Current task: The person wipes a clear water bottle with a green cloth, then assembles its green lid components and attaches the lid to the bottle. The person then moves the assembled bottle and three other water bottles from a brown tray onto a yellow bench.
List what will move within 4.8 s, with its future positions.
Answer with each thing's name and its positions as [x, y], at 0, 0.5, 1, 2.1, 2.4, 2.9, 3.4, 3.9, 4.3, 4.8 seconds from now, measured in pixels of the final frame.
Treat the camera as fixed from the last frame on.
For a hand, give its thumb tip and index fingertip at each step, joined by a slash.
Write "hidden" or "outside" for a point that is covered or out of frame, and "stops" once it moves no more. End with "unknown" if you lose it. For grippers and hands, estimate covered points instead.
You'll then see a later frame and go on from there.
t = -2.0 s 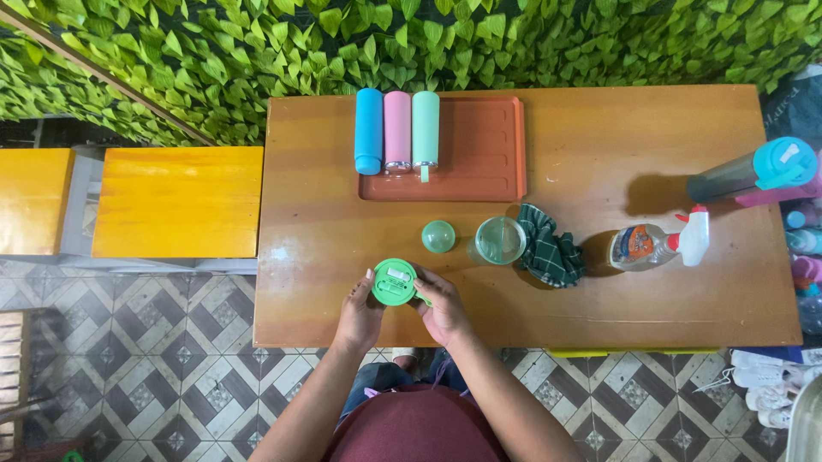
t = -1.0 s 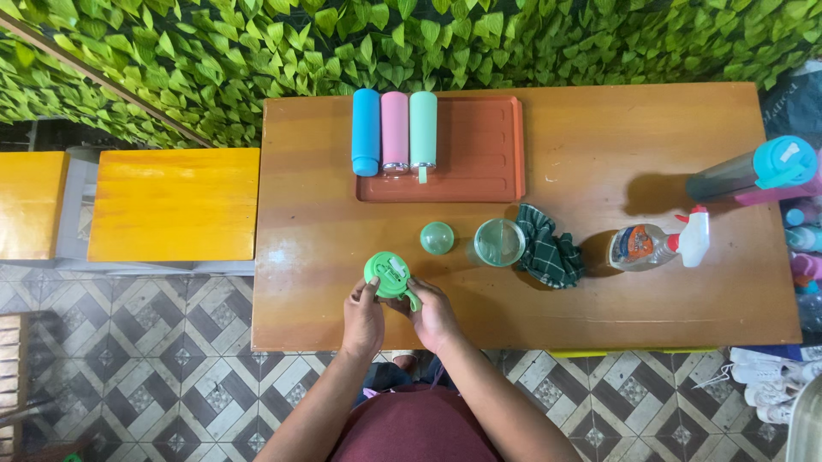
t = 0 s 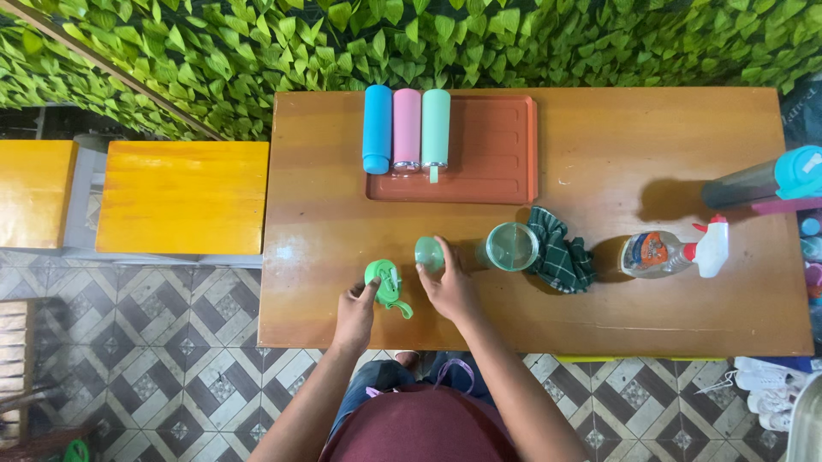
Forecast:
green bottle lid with loop strap: [381, 281] [391, 277] [393, 278] [408, 280] [408, 278] [412, 284] [423, 283] [489, 257] [514, 248] [523, 258]
translucent green dome cap: [429, 253] [407, 278] [410, 278] [423, 288] [424, 287] [424, 281] [427, 281] [494, 253] [519, 245] [528, 255]
left hand: [377, 279]/[385, 278] [388, 280]/[398, 277] [386, 282]/[396, 265] [401, 290]/[410, 271] [400, 289]/[410, 268] [391, 271]/[408, 285] [396, 258]/[415, 258] [461, 218]/[480, 228] [482, 237]/[496, 236] [502, 269]/[504, 229]
right hand: [419, 267]/[437, 237] [401, 298]/[410, 260] [401, 301]/[413, 265] [409, 287]/[426, 271] [413, 282]/[428, 269] [422, 269]/[426, 265] [451, 264]/[434, 267] [533, 243]/[515, 244] [557, 235]/[538, 241] [559, 242]/[540, 226]

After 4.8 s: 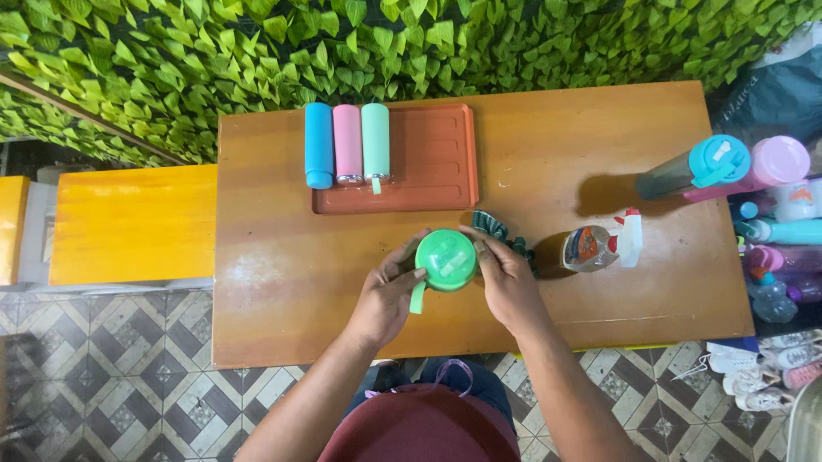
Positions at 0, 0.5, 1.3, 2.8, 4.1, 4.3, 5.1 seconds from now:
green bottle lid with loop strap: [446, 261] [444, 260] [449, 248] [447, 262] [456, 300] stops
translucent green dome cap: [448, 257] [456, 258] [471, 248] [469, 254] [473, 287] stops
clear water bottle: [444, 285] [437, 280] [431, 254] [431, 278] [418, 333] [421, 331] [423, 328]
left hand: [423, 272]/[428, 233] [409, 276]/[422, 237] [450, 275]/[441, 240] [440, 301]/[420, 251] [440, 355]/[438, 313] [445, 352]/[427, 308] [443, 353]/[424, 301]
right hand: [478, 242]/[462, 228] [452, 288]/[461, 227] [459, 262]/[467, 224] [454, 267]/[460, 239] [453, 310]/[454, 276] [454, 299]/[458, 276] [448, 313]/[453, 283]

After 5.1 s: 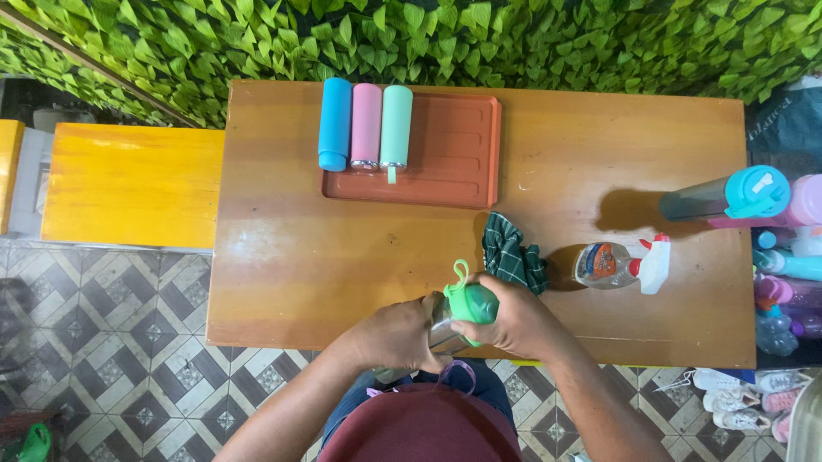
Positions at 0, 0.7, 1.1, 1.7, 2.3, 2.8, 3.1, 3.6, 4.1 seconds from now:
green bottle lid with loop strap: [462, 311] [462, 300] [460, 308] [450, 296] [446, 290] [457, 287] [467, 282] [463, 294] [438, 331]
translucent green dome cap: [482, 304] [479, 291] [478, 303] [466, 292] [465, 291] [480, 292] [490, 288] [486, 300] [456, 340]
clear water bottle: [425, 336] [438, 322] [436, 332] [432, 319] [426, 308] [401, 286] [407, 285] [410, 290] [392, 311]
left hand: [444, 365]/[429, 308] [443, 347]/[433, 290] [449, 365]/[431, 307] [437, 345]/[432, 287] [437, 335]/[428, 278] [367, 260]/[379, 263] [374, 264]/[378, 268] [373, 257]/[380, 273] [389, 272]/[390, 305]
right hand: [454, 327]/[461, 294] [454, 298]/[460, 267] [452, 323]/[454, 285] [441, 301]/[450, 269] [433, 313]/[445, 265] [442, 314]/[458, 261] [454, 306]/[469, 254] [449, 314]/[468, 261] [431, 371]/[422, 318]

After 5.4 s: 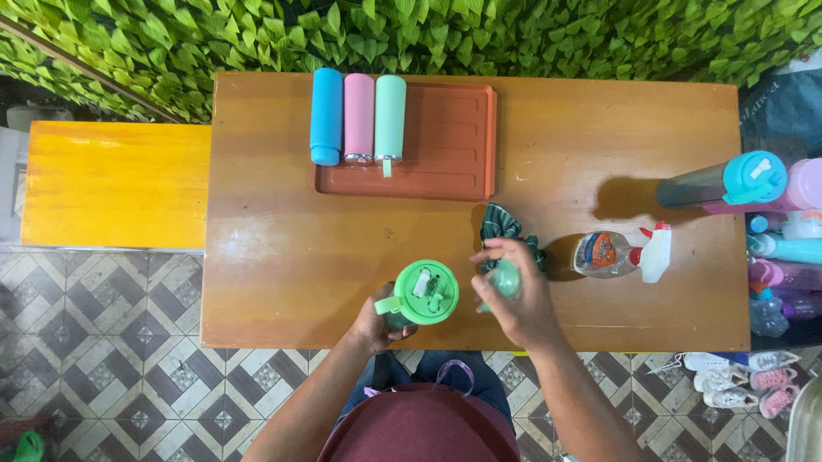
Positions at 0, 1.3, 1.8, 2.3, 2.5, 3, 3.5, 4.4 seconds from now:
green bottle lid with loop strap: [425, 291] [432, 299] [446, 296] [456, 278] [456, 285] [457, 278] [461, 286] [457, 306]
translucent green dome cap: [502, 280] [475, 299] stops
clear water bottle: [396, 312] [397, 312] [404, 313] [407, 288] [406, 290] [407, 285] [410, 289] [409, 303]
left hand: [391, 281]/[415, 295] [392, 283]/[414, 302] [393, 282]/[412, 306] [370, 260]/[385, 281] [368, 260]/[382, 282] [370, 257]/[384, 278] [374, 259]/[388, 281] [381, 270]/[389, 297]
right hand: [472, 282]/[487, 247] [416, 331]/[431, 258] [425, 319]/[462, 266] [457, 299]/[466, 249] [459, 278]/[475, 290] [471, 323]/[467, 247] [461, 321]/[467, 235] [458, 350]/[450, 271]

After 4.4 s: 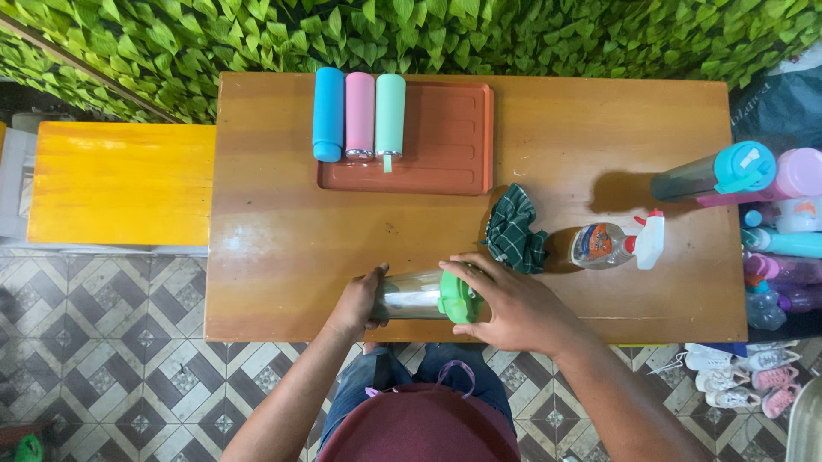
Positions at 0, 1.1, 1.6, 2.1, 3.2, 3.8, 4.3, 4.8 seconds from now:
green bottle lid with loop strap: [456, 296] [391, 255] [389, 256] [412, 276] [415, 279] [416, 282] [421, 292] [417, 297]
translucent green dome cap: [472, 269] [472, 269] [463, 258] [494, 200] [440, 265] [447, 242] [424, 278] [421, 286]
clear water bottle: [408, 296] [375, 290] [376, 294] [382, 299] [374, 289] [370, 289] [379, 294] [377, 297]
left hand: [381, 264]/[389, 291] [364, 273]/[389, 281] [365, 276]/[394, 283] [369, 274]/[395, 284] [345, 273]/[369, 272] [339, 277]/[361, 273] [342, 282]/[363, 274] [343, 282]/[366, 277]
right hand: [458, 336]/[448, 260] [528, 238]/[491, 222] [455, 278]/[470, 243] [542, 215]/[520, 196] [424, 288]/[432, 292] [487, 256]/[465, 241] [439, 312]/[439, 257] [429, 326]/[429, 271]

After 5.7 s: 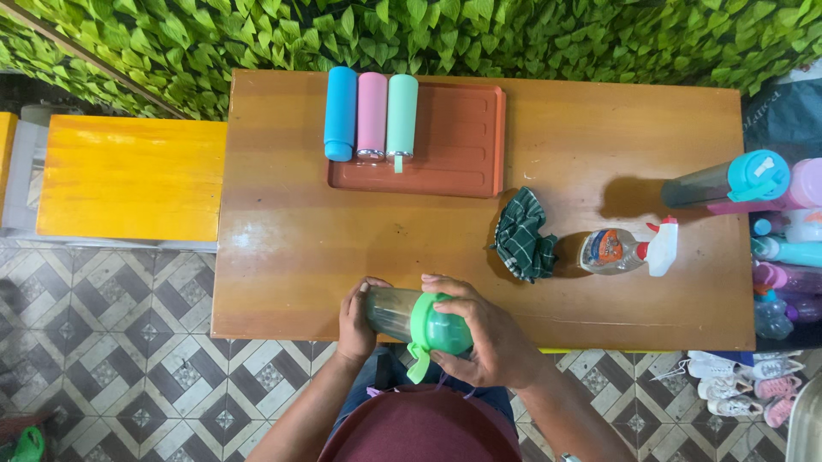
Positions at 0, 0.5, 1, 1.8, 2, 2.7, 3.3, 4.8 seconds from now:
green bottle lid with loop strap: [426, 323] [444, 304] [451, 300] [455, 346] [435, 361] [441, 243] [349, 259] [182, 270]
translucent green dome cap: [450, 329] [467, 304] [474, 296] [471, 354] [444, 370] [443, 261] [350, 274] [181, 287]
clear water bottle: [390, 312] [399, 304] [393, 302] [407, 312] [413, 306] [458, 196] [342, 205] [169, 222]
left hand: [362, 284]/[387, 290] [354, 290]/[372, 285] [351, 292]/[362, 281] [385, 275]/[382, 265] [406, 257]/[390, 247] [412, 273]/[408, 248] [337, 227]/[321, 204] [160, 242]/[159, 225]
right hand: [429, 352]/[439, 305] [448, 305]/[449, 273] [464, 285]/[456, 267] [454, 331]/[445, 305] [426, 342]/[414, 310] [447, 220]/[449, 222] [344, 234]/[342, 223] [185, 239]/[185, 204]

